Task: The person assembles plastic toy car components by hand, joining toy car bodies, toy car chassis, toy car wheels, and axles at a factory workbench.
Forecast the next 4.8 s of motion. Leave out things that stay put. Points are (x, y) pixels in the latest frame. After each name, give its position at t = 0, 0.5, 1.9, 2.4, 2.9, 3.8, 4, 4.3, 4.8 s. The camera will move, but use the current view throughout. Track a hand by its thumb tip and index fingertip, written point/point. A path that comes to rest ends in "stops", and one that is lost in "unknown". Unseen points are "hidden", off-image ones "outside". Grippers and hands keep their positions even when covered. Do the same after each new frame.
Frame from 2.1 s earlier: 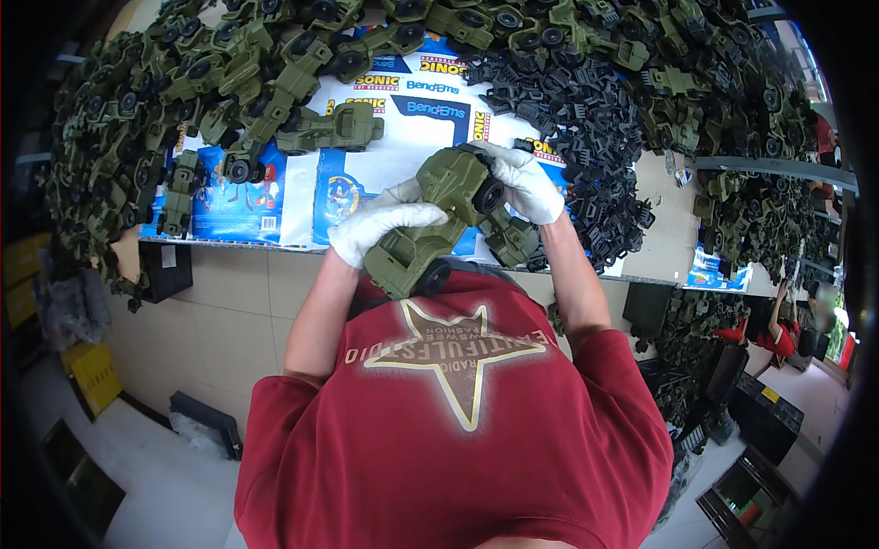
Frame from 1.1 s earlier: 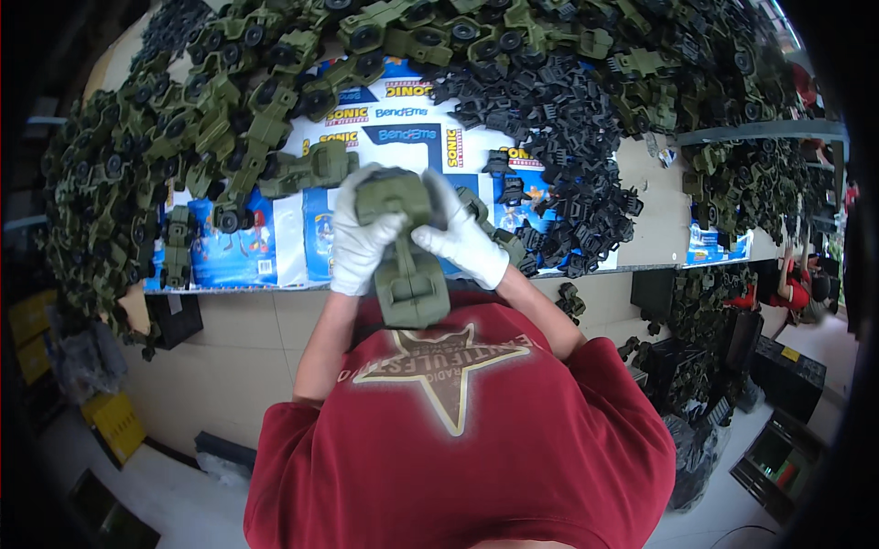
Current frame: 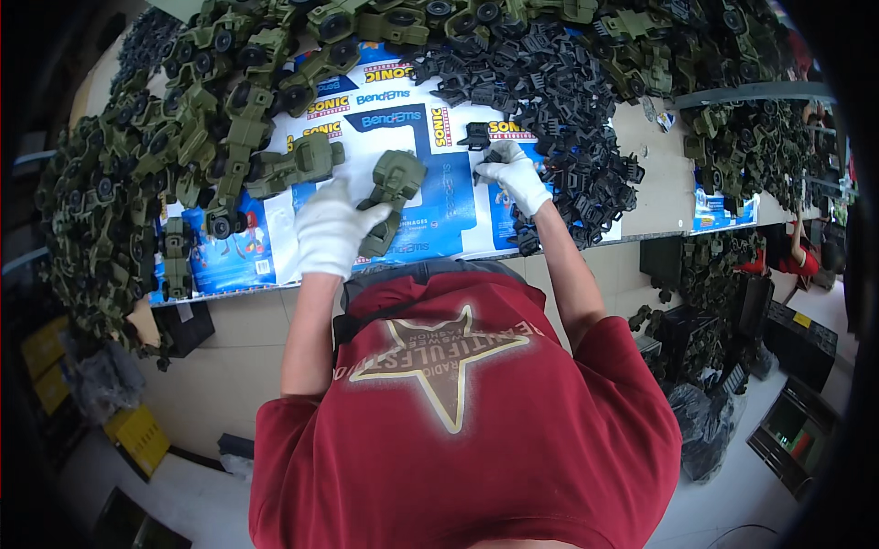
green toy jeep: (387, 200) (387, 226) (417, 237) (403, 228) hidden hidden hidden hidden hidden
green toy jeep: (295, 165) (295, 165) (295, 165) (295, 165) (366, 172) (405, 218) (406, 223) (418, 232) (427, 243)
black plastic grille piece: (494, 156) (464, 154) (410, 168) hidden hidden hidden hidden hidden hidden
black plastic grille piece: (475, 135) (475, 135) (475, 135) (475, 135) (475, 135) (446, 159) (457, 153) (459, 153) (458, 171)
left hand: (385, 207)/(344, 201) (407, 215)/(387, 172) (428, 218)/(401, 153) (375, 186)/(345, 152) (405, 199)/(393, 185) (432, 218)/(424, 164) (436, 220)/(427, 168) (442, 219)/(435, 177) (451, 230)/(437, 185)
right hand: (478, 173)/(486, 152) (469, 170)/(467, 148) (407, 222)/(420, 150) (426, 220)/(400, 218) (643, 38)/(627, 34) (456, 175)/(442, 151) (465, 167)/(447, 144) (475, 164)/(451, 141) (476, 175)/(447, 160)

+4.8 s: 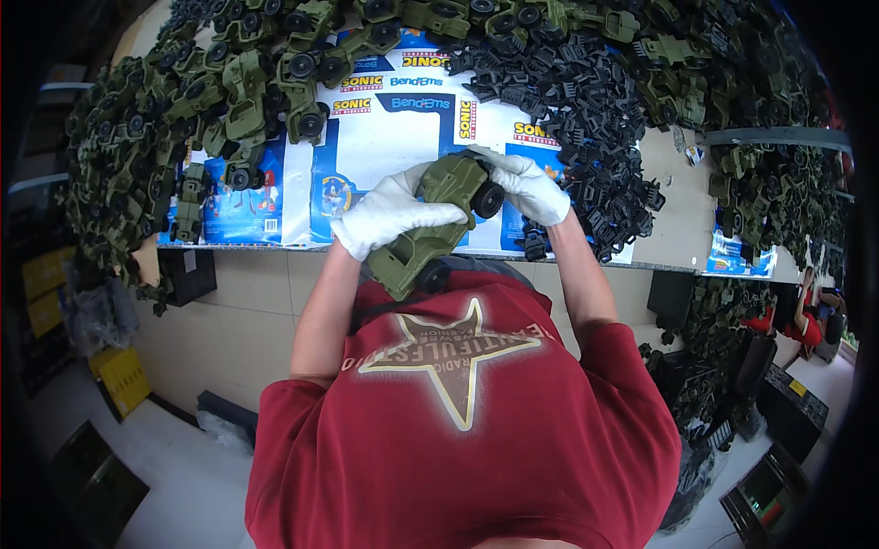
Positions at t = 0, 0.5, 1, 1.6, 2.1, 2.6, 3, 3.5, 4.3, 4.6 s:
green toy jeep: (434, 225) (418, 221) (350, 227) (639, 36) hidden hidden hidden hidden hidden hidden
green toy jeep: (301, 106) (301, 106) (301, 106) (312, 70) (370, 124) (360, 132) stops
green toy jeep: hidden hidden hidden hidden hidden hidden (603, 85) (672, 131) hidden hidden
black plastic grille piece: (477, 159) (440, 153) (386, 179) hidden hidden hidden hidden hidden hidden hidden
left hand: (459, 216)/(455, 171) (442, 213)/(436, 137) (384, 245)/(396, 159) (319, 91)/(274, 71) (391, 133)/(376, 87) (502, 101)/(493, 45) (596, 77)/(602, 39) (583, 68)/(575, 40) (441, 20)/(398, 0) (443, 15)/outside
right hand: (494, 167)/(469, 150) (460, 165)/(447, 144) (387, 222)/(401, 165) (682, 58)/(646, 37) (633, 101)/(624, 102) (665, 79)/(685, 45) (657, 66)/(674, 46) (664, 166)/(689, 159) (572, 129)/(570, 124) (488, 133)/(503, 108)

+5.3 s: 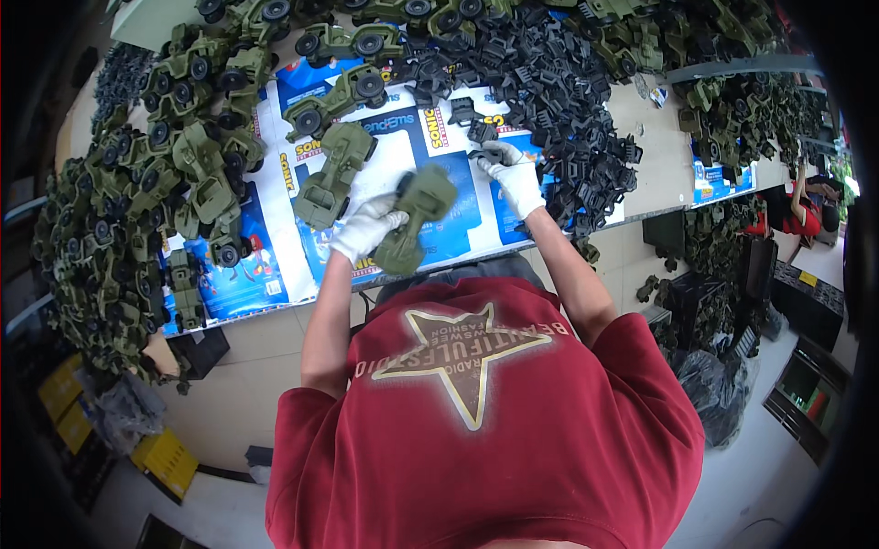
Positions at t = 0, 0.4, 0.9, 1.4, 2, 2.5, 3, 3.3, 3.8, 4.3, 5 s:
green toy jeep: (334, 173) (334, 173) (334, 173) (334, 173) (334, 173) (334, 173) (334, 173) (329, 164) (380, 193) (387, 198) (440, 236)
green toy jeep: (413, 220) (416, 184) (440, 193) (507, 220) (504, 218) (501, 238) (513, 223) (777, 132) hidden hidden hidden
black plastic grille piece: (486, 154) (471, 167) (474, 154) (532, 142) (514, 140) (504, 167) hidden hidden hidden hidden hidden
black plastic grille piece: (482, 132) (482, 132) (482, 132) (482, 132) (482, 132) (482, 132) (482, 132) (482, 132) (479, 130) (469, 151) (481, 168)
left hand: (400, 215)/(406, 203) (419, 207)/(401, 196) (451, 175)/(434, 164) (529, 205)/(519, 182) (525, 203)/(490, 152) (525, 220)/(493, 159) (500, 185)/(463, 142) (341, 147)/(313, 130) (399, 195)/(349, 183) (403, 190)/(377, 159) (468, 236)/(453, 179)
right hand: (480, 162)/(481, 146) (475, 183)/(483, 153) (481, 174)/(479, 145) (559, 151)/(518, 130) (536, 133)/(504, 133) (510, 187)/(508, 157) (529, 212)/(504, 206) (787, 169)/(766, 139) (477, 143)/(487, 115) (467, 154)/(476, 136) (501, 173)/(470, 151)

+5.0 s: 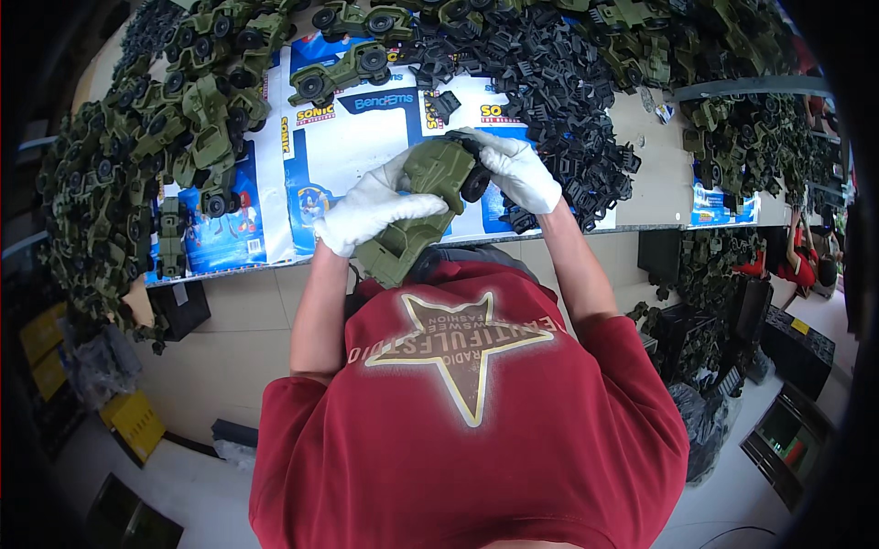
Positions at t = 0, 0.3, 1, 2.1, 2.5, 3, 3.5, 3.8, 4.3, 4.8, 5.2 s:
green toy jeep: (419, 210) (427, 215) (447, 219) hidden hidden hidden hidden hidden hidden hidden hidden
green toy jeep: (339, 74) (339, 74) (339, 74) (349, 83) (370, 152) (372, 164) (377, 173) (385, 187) (409, 203) (436, 184) (452, 194)
black plastic grille piece: (444, 106) (444, 106) (444, 106) (444, 106) (444, 106) (442, 103) (453, 150) (452, 127) (447, 131) (455, 108) (449, 113)
left hand: (442, 205)/(439, 153) (448, 206)/(446, 157) (459, 201)/(444, 128) (349, 100)/(330, 68) (387, 162)/(357, 132) (390, 184)/(374, 124) (396, 176)/(367, 127) (399, 180)/(381, 136) (427, 190)/(415, 142) (459, 171)/(430, 123) (470, 196)/(436, 107)
right hand: (485, 151)/(460, 130) (491, 154)/(465, 135) (454, 182)/(456, 136) (800, 70)/(781, 45) (604, 71)/(603, 69) (434, 111)/(448, 95) (467, 169)/(461, 147) (451, 144)/(450, 119) (466, 138)/(441, 123) (473, 104)/(446, 107) (470, 133)/(455, 107)

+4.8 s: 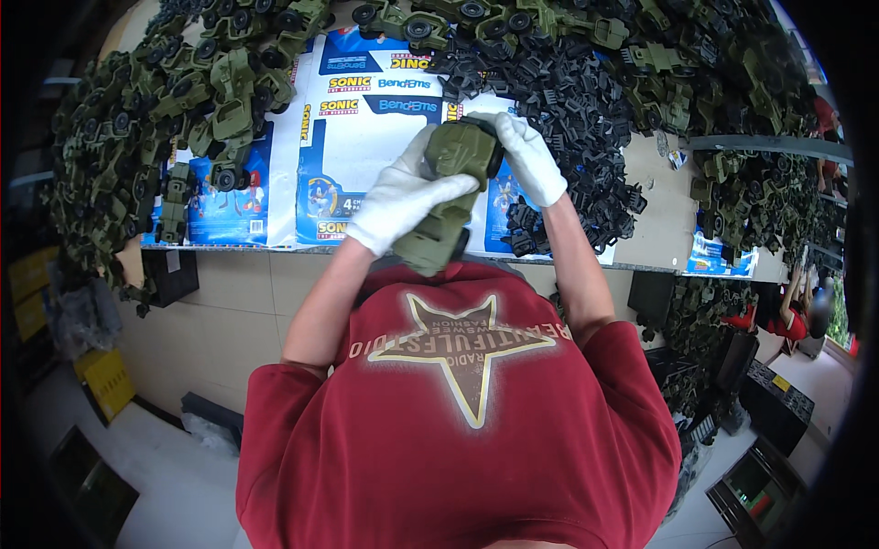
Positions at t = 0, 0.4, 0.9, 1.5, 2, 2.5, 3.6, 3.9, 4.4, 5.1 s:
green toy jeep: (448, 195) (466, 207) (462, 225) (623, 99) hidden hidden hidden hidden hidden hidden
green toy jeep: (231, 97) (231, 97) (231, 97) (231, 97) (231, 97) (231, 97) (380, 114) (377, 143) (414, 175) (388, 183)
green toy jeep: hidden hidden hidden hidden hidden (261, 151) (359, 182) hidden hidden hidden
black plastic grille piece: (479, 125) (474, 129) (468, 152) hidden hidden hidden hidden hidden hidden hidden
black plastic grille piece: hidden hidden hidden hidden hidden hidden hidden (473, 73) (488, 116) (422, 225)
left hand: (473, 186)/(451, 135) (480, 212)/(460, 120) (469, 208)/(459, 139) (407, 136)/(398, 129) (303, 124)/(277, 113) (275, 171)/(259, 159) (392, 101)/(379, 86) (387, 146)/(382, 126) (428, 183)/(425, 148) (403, 180)/(398, 152)
right hand: (497, 123)/(469, 122) (489, 151)/(478, 123) (468, 175)/(475, 142) (618, 114)/(591, 96) (604, 97)/(593, 90) (489, 157)/(488, 151) (462, 133)/(465, 113) (473, 95)/(481, 86) (500, 136)/(504, 109) (457, 197)/(462, 175)

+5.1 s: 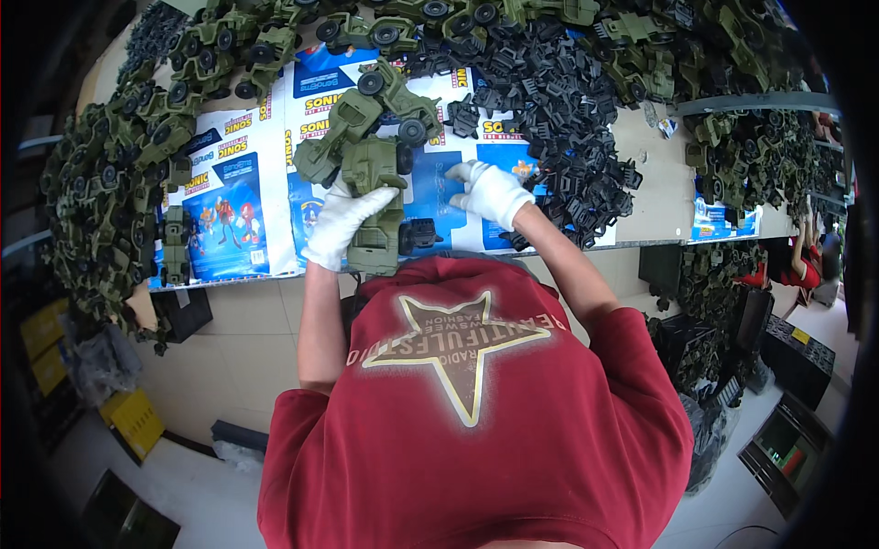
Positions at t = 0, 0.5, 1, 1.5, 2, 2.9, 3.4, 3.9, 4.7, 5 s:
green toy jeep: (374, 206) (365, 217) (383, 215) (408, 228) (447, 223) (439, 212) hidden hidden hidden hidden
green toy jeep: (338, 136) (338, 136) (338, 136) (338, 136) (338, 136) (338, 136) (338, 134) (334, 145) (430, 209) (448, 200)
black plastic grille piece: (418, 235) (450, 176) (457, 133) (454, 146) (445, 135) hidden hidden hidden hidden hidden
black plastic grille piece: (463, 117) (463, 117) (463, 117) (463, 117) (463, 117) (463, 117) (463, 117) (463, 115) (464, 114) (485, 124)
left hand: (392, 194)/(384, 165) (385, 210)/(374, 170) (403, 209)/(391, 155) (436, 217)/(437, 168) (464, 188)/(414, 126) (406, 152)/(393, 128) (335, 159)/(299, 133) (303, 177)/(289, 132) (390, 203)/(415, 163) (432, 190)/(463, 160)
right hand: (450, 200)/(452, 176) (444, 175)/(451, 166) (459, 154)/(453, 125) (476, 153)/(444, 138) (470, 121)/(438, 124) (447, 201)/(428, 193) (711, 37)/(685, 23) (459, 120)/(461, 100) (474, 115)/(481, 108) (501, 125)/(506, 125)

